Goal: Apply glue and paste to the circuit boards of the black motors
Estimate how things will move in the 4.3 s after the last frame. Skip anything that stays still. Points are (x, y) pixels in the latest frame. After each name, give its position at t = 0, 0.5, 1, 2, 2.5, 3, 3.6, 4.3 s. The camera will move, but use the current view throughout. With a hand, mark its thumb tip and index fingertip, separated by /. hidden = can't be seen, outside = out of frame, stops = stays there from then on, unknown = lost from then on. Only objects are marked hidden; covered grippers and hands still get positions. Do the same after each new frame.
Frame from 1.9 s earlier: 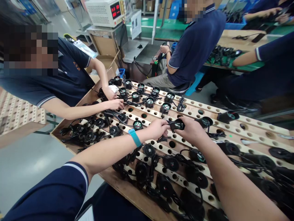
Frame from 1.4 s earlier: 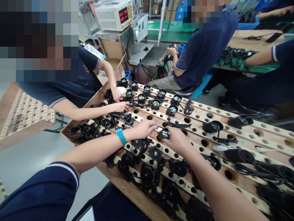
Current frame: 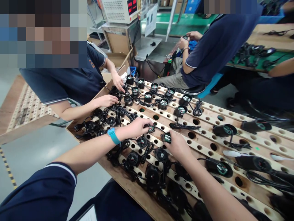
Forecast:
black motor with cable: (181, 111) (181, 111) (180, 111) (192, 112) (204, 139) (197, 151) (194, 152) (191, 152)
left hand: (149, 128)/(154, 127) (146, 131)/(146, 132) (171, 124)/(169, 126) (181, 120)/(178, 121) (191, 124)/(191, 126) (192, 130)/(191, 134) (196, 132)/(194, 135) (192, 132)/(192, 134)
right hand: (167, 141)/(167, 136) (178, 139)/(175, 128) (186, 114)/(181, 105) (189, 116)/(193, 111) (196, 139)/(204, 138) (191, 148)/(201, 153) (188, 148)/(202, 157) (185, 151)/(198, 156)

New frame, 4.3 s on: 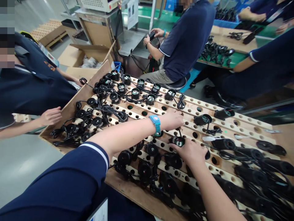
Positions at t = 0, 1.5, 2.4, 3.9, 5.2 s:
left hand: (178, 123)/(178, 126) (144, 128)/(141, 127) (132, 135)/(133, 128) (140, 134)/(141, 134) (156, 149)/(154, 142)
right hand: (172, 142)/(184, 145) (162, 137)/(167, 130) (145, 132)/(146, 137) (154, 135)/(159, 127) (159, 138)/(157, 124)

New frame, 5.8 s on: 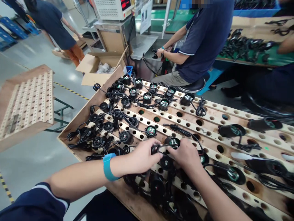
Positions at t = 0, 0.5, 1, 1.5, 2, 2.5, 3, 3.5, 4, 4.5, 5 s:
left hand: (163, 155)/(162, 147) (152, 138)/(153, 135) (146, 138)/(147, 132) (189, 137)/(191, 137) (209, 139)/(208, 141) (196, 158)/(195, 156) (181, 161)/(179, 153) (176, 166)/(175, 155) (140, 140)/(139, 135) (144, 138)/(146, 133) (150, 118)/(154, 117)
right hand: (169, 145)/(177, 144) (172, 148)/(173, 137) (201, 159)/(211, 156) (189, 155)/(204, 161) (195, 158)/(202, 155) (201, 163)/(193, 149) (198, 162)/(195, 148) (215, 172)/(215, 159) (170, 155)/(161, 149) (172, 157)/(165, 156) (179, 143)/(177, 140)

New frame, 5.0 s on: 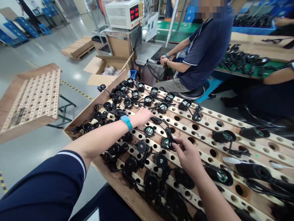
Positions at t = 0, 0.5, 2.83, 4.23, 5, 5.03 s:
white glue bottle: (232, 160) (232, 160) (175, 138) (162, 141) stops
left hand: (150, 119)/(153, 119) (145, 126)/(143, 124) (141, 128)/(141, 130) (148, 123)/(149, 124) stops
right hand: (174, 142)/(173, 141) (180, 136)/(177, 134) (169, 135)/(175, 134) (160, 140)/(160, 136) stops

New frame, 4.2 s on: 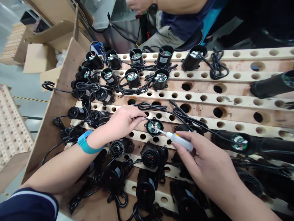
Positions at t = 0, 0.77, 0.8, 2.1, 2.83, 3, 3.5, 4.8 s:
white glue bottle: (180, 141) (177, 140) (177, 140) (177, 140) (175, 141) stops

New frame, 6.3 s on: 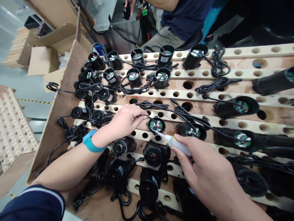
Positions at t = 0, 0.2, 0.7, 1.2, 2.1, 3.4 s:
black motor with cable: (156, 125) (156, 125) (153, 125) (148, 125) stops
white glue bottle: (178, 145) (179, 145) (191, 151) (176, 139) (161, 134) (157, 138)
right hand: (176, 149)/(173, 141) (177, 149)/(174, 140) (182, 156)/(186, 141) (165, 140)/(177, 134) (151, 133)/(165, 133) (149, 135)/(162, 136)

